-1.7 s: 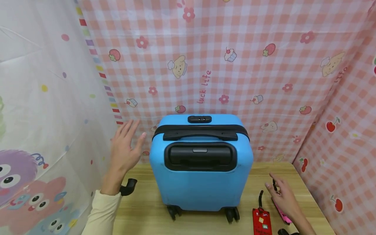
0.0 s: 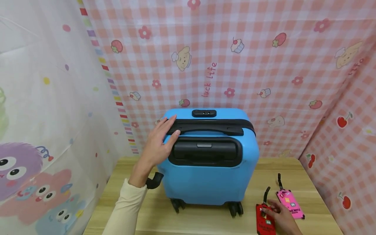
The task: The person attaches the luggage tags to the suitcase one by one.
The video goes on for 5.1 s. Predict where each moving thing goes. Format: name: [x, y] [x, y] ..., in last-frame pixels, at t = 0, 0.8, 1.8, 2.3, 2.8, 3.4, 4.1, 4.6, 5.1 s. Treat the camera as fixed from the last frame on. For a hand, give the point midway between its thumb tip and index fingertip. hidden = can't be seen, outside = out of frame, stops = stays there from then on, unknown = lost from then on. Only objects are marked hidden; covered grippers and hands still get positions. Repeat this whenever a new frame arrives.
red luggage tag: [266, 219] [267, 217] [269, 215] [267, 208] [266, 197] [267, 186] [273, 172] [275, 167] [271, 164]
right hand: [260, 200] [260, 198] [258, 196] [257, 190] [257, 179] [259, 167] [266, 153] [267, 147] [264, 143]

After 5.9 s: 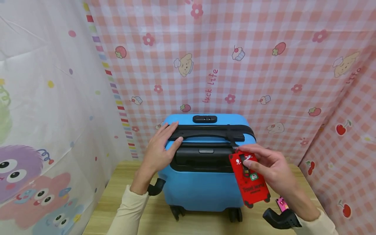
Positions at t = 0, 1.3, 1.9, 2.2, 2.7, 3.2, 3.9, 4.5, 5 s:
red luggage tag: [250, 178] [218, 181] [210, 170] [206, 168] [204, 167] [204, 167] [201, 168] [196, 163] [195, 161]
left hand: [180, 130] [187, 127] [192, 130] [194, 132] [193, 134] [192, 134] [191, 134] [188, 126] [189, 124]
right hand: [239, 153] [206, 156] [199, 147] [194, 147] [192, 147] [192, 147] [191, 147] [190, 143] [190, 143]

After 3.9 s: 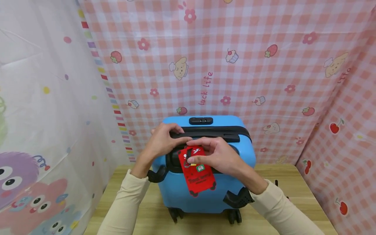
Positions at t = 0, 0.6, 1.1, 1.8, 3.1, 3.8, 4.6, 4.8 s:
red luggage tag: [197, 169] [193, 164] [191, 163] [190, 163] stops
left hand: [187, 136] [184, 128] [185, 126] [186, 122] [186, 125] [189, 124] [190, 128] [189, 128]
right hand: [187, 149] [186, 144] [186, 144] [189, 143] [193, 129] [195, 131] [191, 129] [190, 129]

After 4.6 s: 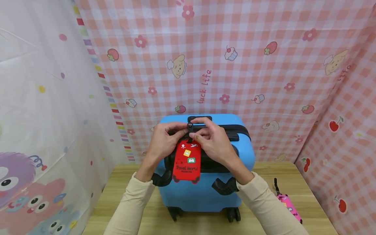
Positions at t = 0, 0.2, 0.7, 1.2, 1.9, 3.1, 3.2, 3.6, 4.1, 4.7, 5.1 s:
left hand: [189, 127] [187, 127] [187, 126] [185, 125] [183, 120] [183, 118] [183, 119] [182, 118] [186, 124] [187, 127] [187, 128]
right hand: [190, 128] [189, 128] [189, 129] [190, 130] [187, 137] [190, 141] [189, 141] [187, 142] [191, 129] stops

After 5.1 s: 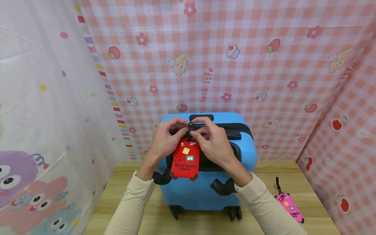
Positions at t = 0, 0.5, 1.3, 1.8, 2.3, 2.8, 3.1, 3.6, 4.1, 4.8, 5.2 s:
red luggage tag: [186, 158] [188, 157] [189, 157] [187, 158] [187, 158] [192, 157] stops
left hand: [188, 127] [188, 126] [191, 126] [191, 128] [189, 129] [190, 129] [190, 130] [189, 130] [189, 133] stops

